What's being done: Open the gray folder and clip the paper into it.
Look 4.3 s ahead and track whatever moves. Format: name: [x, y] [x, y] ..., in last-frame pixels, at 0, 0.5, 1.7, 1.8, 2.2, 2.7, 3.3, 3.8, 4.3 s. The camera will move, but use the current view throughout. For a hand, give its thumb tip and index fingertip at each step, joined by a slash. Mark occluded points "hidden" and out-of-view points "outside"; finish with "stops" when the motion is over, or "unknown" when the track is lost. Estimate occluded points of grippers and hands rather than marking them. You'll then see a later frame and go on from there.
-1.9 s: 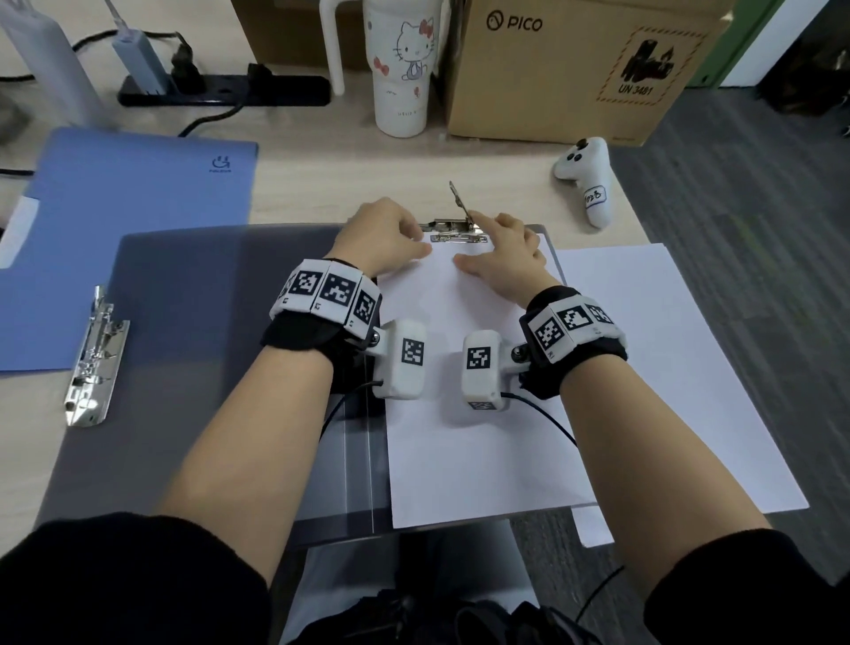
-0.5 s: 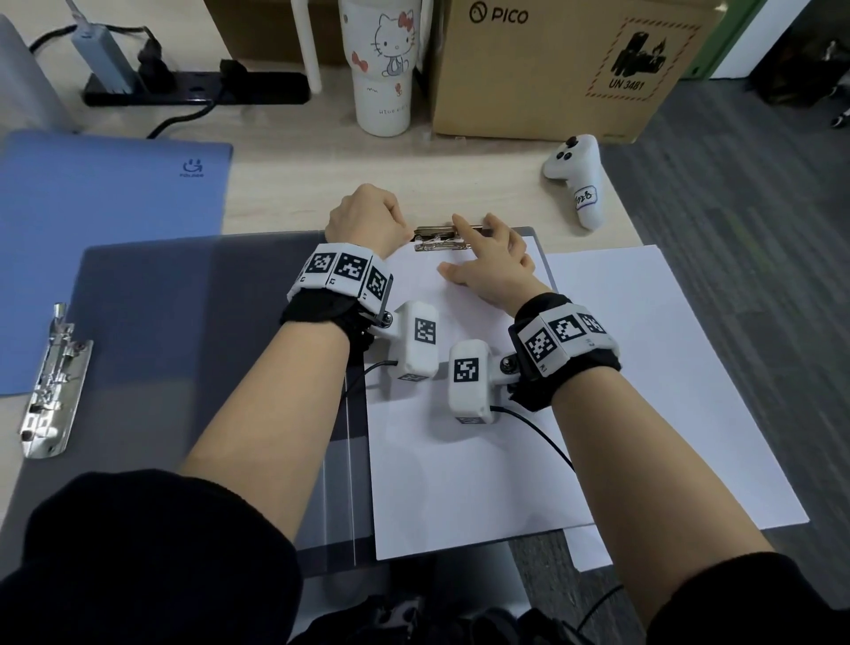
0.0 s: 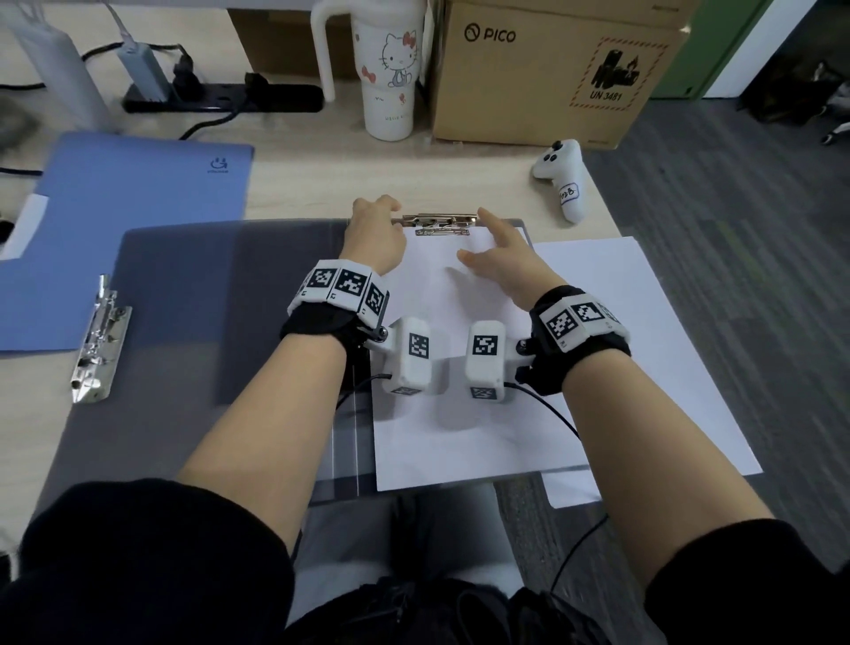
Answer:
white paper sheets: [637, 346] [637, 346] [633, 357] [633, 361] [622, 344] [613, 344] [615, 348] [657, 364] [744, 211]
left hand: [393, 224]/[399, 210] [472, 303]/[477, 309] [582, 383]/[583, 360] [597, 380]/[596, 367] [614, 350]/[615, 351] [607, 352]/[602, 346] [600, 357]/[603, 362] [580, 331]/[585, 337] [543, 278]/[547, 267]
right hand: [450, 254]/[473, 215] [530, 316]/[518, 297] [707, 383]/[710, 355] [705, 364]/[695, 355] [621, 370]/[635, 351] [623, 369]/[639, 337] [621, 391]/[661, 345] [732, 409]/[747, 416] outside

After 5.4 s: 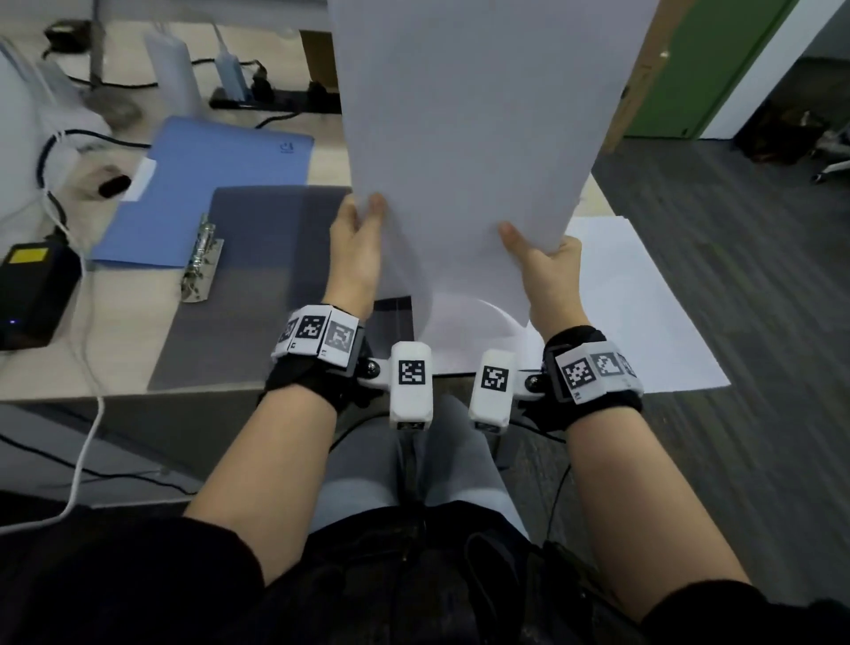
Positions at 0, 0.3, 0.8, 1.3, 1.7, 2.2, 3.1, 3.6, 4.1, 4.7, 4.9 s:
white paper sheets: [478, 126] [416, 134] [321, 247] [288, 268] [285, 269] [289, 277] [300, 273] stops
left hand: [380, 194]/[390, 186] [310, 198]/[320, 193] [213, 282]/[221, 258] [178, 316]/[188, 300] [186, 320]/[187, 303] [188, 319]/[191, 307] [206, 250]/[224, 251] [168, 222]/[186, 258] [175, 268]/[172, 279] [201, 288]/[182, 285] [200, 288]/[185, 285]
right hand: [502, 227]/[507, 221] [456, 207]/[457, 202] [367, 272]/[378, 273] [348, 292]/[350, 291] [335, 289]/[344, 284] [313, 305]/[379, 250] [302, 283]/[360, 239] stops

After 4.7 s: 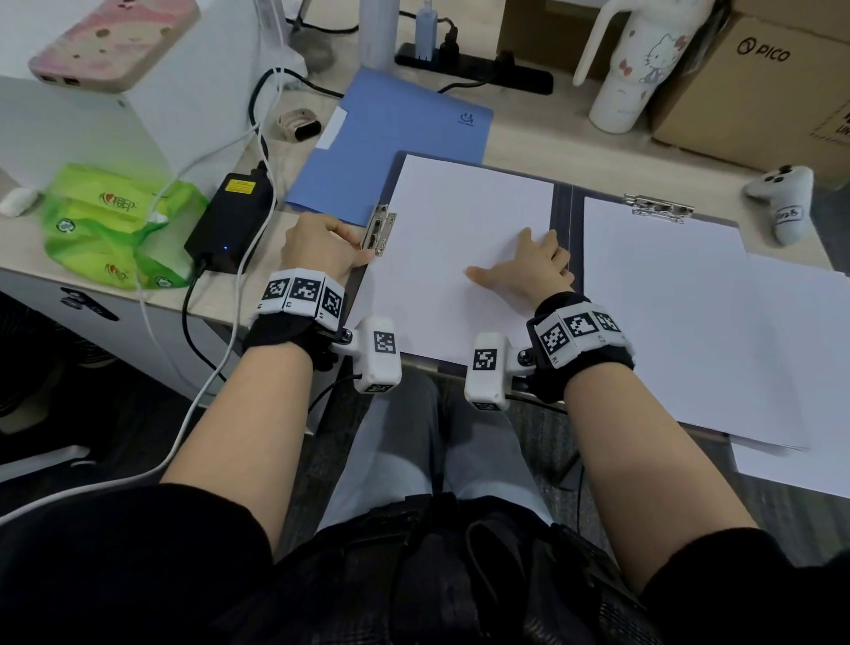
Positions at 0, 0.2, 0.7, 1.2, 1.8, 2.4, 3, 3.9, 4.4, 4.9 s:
gray clip folder: [576, 266] [576, 266] [572, 271] [571, 256] [598, 235] [713, 256] [660, 299] [575, 223] [451, 178] [405, 149]
white paper sheets: [461, 257] [461, 257] [461, 257] [481, 228] [656, 259] hidden hidden hidden hidden hidden
left hand: [372, 251]/[357, 245] [372, 251]/[358, 244] [365, 250]/[361, 237] [398, 174]/[388, 153] [662, 162]/[683, 139] [742, 296]/[729, 296] [641, 319]/[608, 284] [507, 229]/[503, 231] [358, 203]/[362, 189] [317, 151]/[328, 138]
right hand: [467, 270]/[531, 229] [467, 270]/[529, 229] [465, 270]/[526, 236] [449, 276]/[510, 238] [720, 210]/[658, 187] outside [812, 404]/[810, 394] [654, 281]/[690, 298] [509, 212]/[518, 206] [459, 173]/[470, 172]

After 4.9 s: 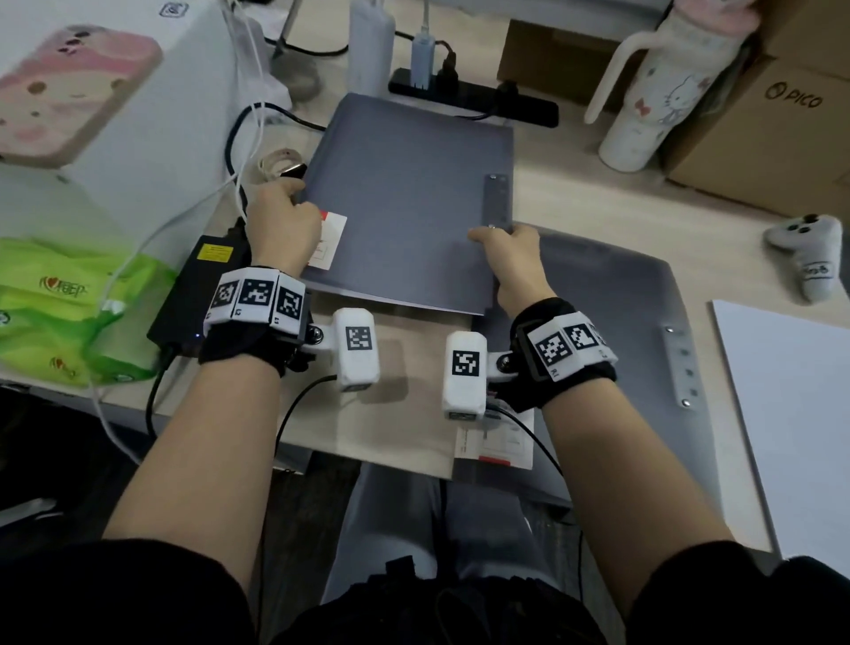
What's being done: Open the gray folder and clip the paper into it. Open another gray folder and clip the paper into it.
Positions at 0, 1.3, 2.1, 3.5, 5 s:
gray clip folder: [611, 346] [611, 346] [627, 388] [687, 347] [504, 369]
left hand: [305, 214]/[318, 191] [455, 267]/[461, 243] [541, 369]/[522, 327] [581, 350]/[589, 368] [266, 338]/[263, 324]
right hand: [467, 233]/[480, 232] [520, 269]/[516, 255] [681, 392]/[701, 368] [842, 298]/[807, 244] [377, 311]/[415, 252]

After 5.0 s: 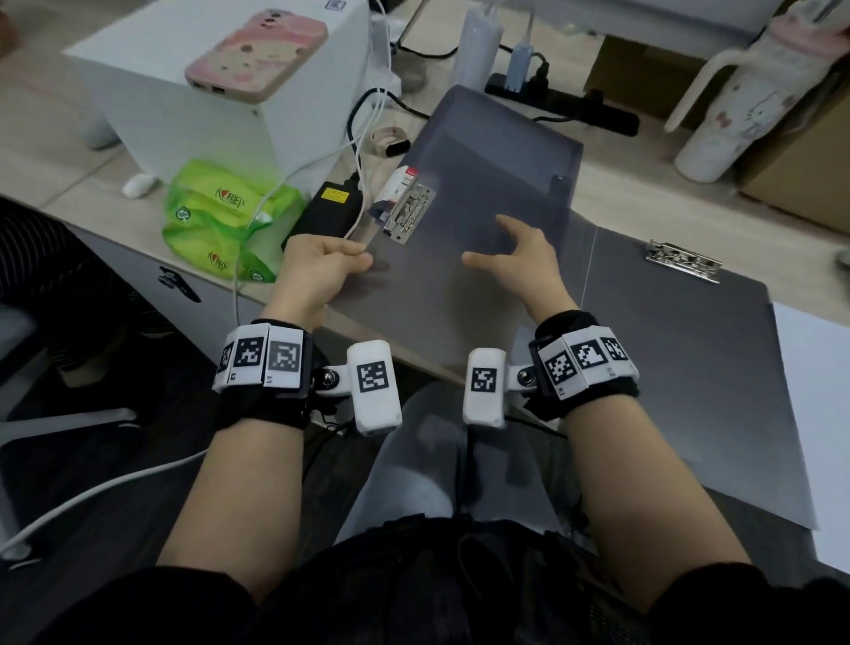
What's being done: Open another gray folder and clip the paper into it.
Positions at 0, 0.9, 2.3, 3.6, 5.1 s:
left hand: [372, 258]/[370, 248] [387, 244]/[384, 247] [597, 219]/[598, 227] [656, 243]/[655, 237] outside
right hand: [462, 252]/[498, 212] [447, 304]/[514, 241] [642, 264]/[650, 252] [646, 301]/[727, 285] outside

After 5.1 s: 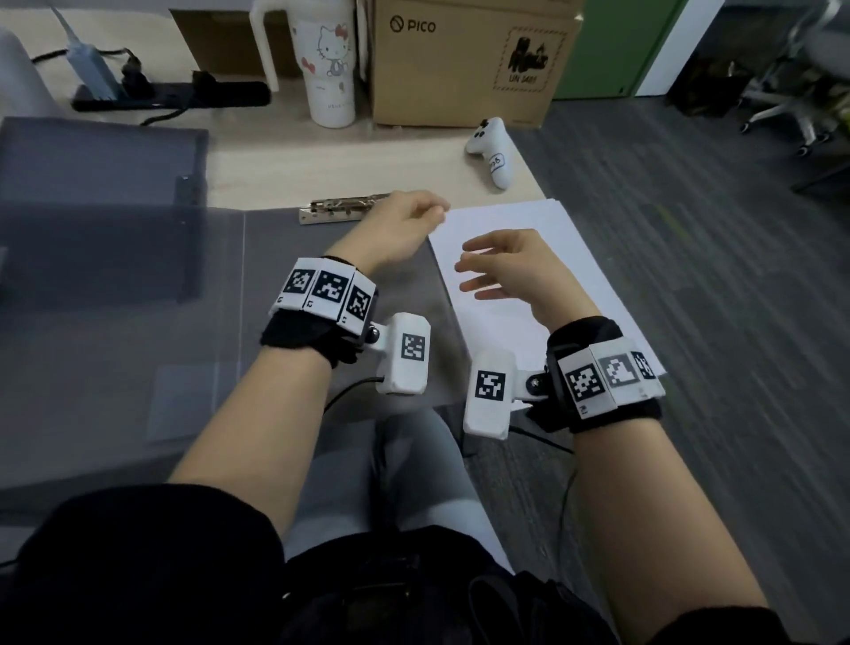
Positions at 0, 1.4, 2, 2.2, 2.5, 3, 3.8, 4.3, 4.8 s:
white paper sheets: [538, 299] [520, 263] [522, 260] [522, 260] [523, 259] [524, 261] [518, 261] [540, 190] [430, 136]
left hand: [438, 212]/[446, 215] [566, 273]/[573, 286] [565, 274]/[572, 284] [565, 274]/[571, 285] [566, 273]/[572, 285] [569, 274]/[575, 283] [557, 290]/[563, 297] [489, 217]/[470, 196] [298, 204]/[298, 165]
right hand: [462, 258]/[460, 249] [560, 286]/[571, 283] [565, 283]/[576, 281] [568, 283]/[576, 280] [580, 274]/[582, 276] [573, 274]/[576, 279] [543, 320]/[575, 269] [609, 260]/[614, 225] [464, 248]/[466, 233]

